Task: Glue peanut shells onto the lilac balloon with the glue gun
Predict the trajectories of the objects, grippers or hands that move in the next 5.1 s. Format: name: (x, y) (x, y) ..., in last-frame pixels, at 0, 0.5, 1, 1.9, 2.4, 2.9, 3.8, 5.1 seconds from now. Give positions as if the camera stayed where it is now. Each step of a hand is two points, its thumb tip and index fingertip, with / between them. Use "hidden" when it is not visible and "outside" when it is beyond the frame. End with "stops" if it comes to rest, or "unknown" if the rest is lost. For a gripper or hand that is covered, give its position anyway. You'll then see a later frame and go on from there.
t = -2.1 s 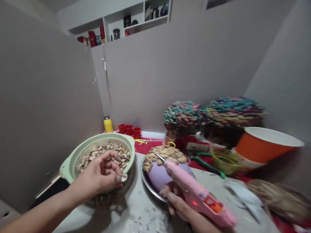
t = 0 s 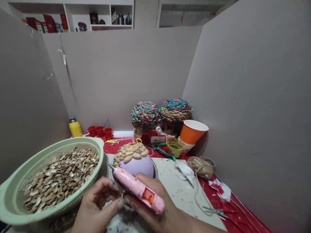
pink glue gun: (138, 190) (141, 194) (142, 184) (147, 187) (159, 199) (151, 198) (138, 198) (133, 203)
left hand: (124, 199)/(116, 193) (122, 200)/(112, 195) (121, 197)/(112, 192) (119, 194)/(112, 189) (120, 192)/(114, 188) (121, 190)/(117, 190) (127, 195)/(126, 199) (125, 204)/(126, 207)
right hand: (128, 201)/(137, 200) (130, 205)/(138, 204) (129, 196)/(134, 195) (133, 193)/(139, 199) (135, 196)/(139, 193) unknown

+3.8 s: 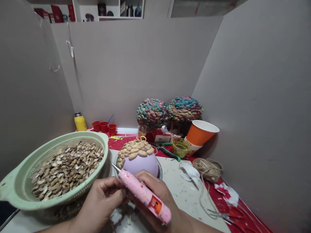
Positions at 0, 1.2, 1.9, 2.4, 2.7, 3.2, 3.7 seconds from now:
pink glue gun: (143, 195) (137, 200) (138, 199) (135, 200) (132, 203) (143, 199) (153, 200)
left hand: (132, 192)/(130, 194) (129, 200)/(130, 203) (130, 199)/(129, 206) (126, 199)/(129, 211) (125, 200)/(127, 214) unknown
right hand: (133, 203)/(134, 196) (134, 212)/(134, 200) (134, 212)/(138, 203) (130, 214)/(135, 202) (131, 208)/(131, 201) (139, 217)/(142, 204) (137, 210)/(140, 198)

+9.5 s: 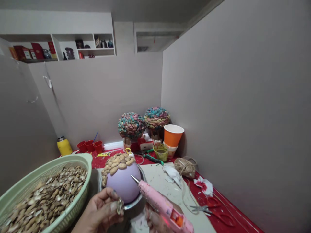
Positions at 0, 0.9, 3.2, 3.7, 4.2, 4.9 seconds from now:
pink glue gun: (163, 206) (146, 225) (156, 215) (153, 217) (150, 218) (150, 220)
peanut shell: (120, 206) (117, 201) (112, 193) (112, 193) (114, 194) (115, 195)
left hand: (120, 204)/(117, 200) (116, 197)/(114, 195) (111, 191)/(108, 186) (112, 192)/(109, 186) (113, 194)/(110, 187) (114, 195)/(111, 187)
right hand: (150, 205)/(142, 204) outside (146, 232)/(142, 220) unknown

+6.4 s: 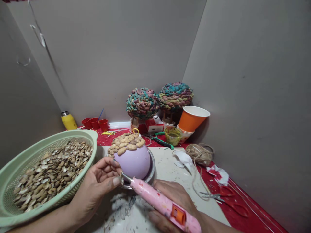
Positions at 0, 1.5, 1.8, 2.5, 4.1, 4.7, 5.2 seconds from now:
pink glue gun: (163, 205) (161, 204) (164, 203) (169, 202) (155, 209) (155, 212) (154, 213)
peanut shell: (121, 178) (119, 176) (123, 183) (135, 208) hidden hidden hidden
left hand: (121, 178)/(117, 169) (118, 175)/(115, 166) (121, 181)/(118, 173) (133, 209)/(129, 204) unknown

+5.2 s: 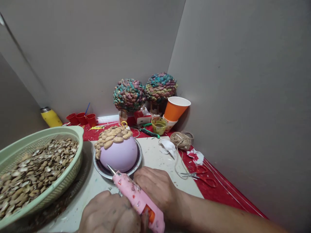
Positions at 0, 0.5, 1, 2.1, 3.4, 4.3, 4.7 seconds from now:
pink glue gun: (138, 199) (148, 180) (146, 179) (145, 177) (146, 177) (149, 181) (160, 183)
peanut shell: hidden hidden (123, 212) (129, 188) (130, 192) (129, 189) (113, 177)
right hand: (139, 191)/(139, 201) (135, 193)/(134, 191) (137, 199)/(127, 190) (131, 191)/(133, 192) (134, 188)/(137, 190) (136, 189)/(142, 191) (141, 191)/(150, 192)

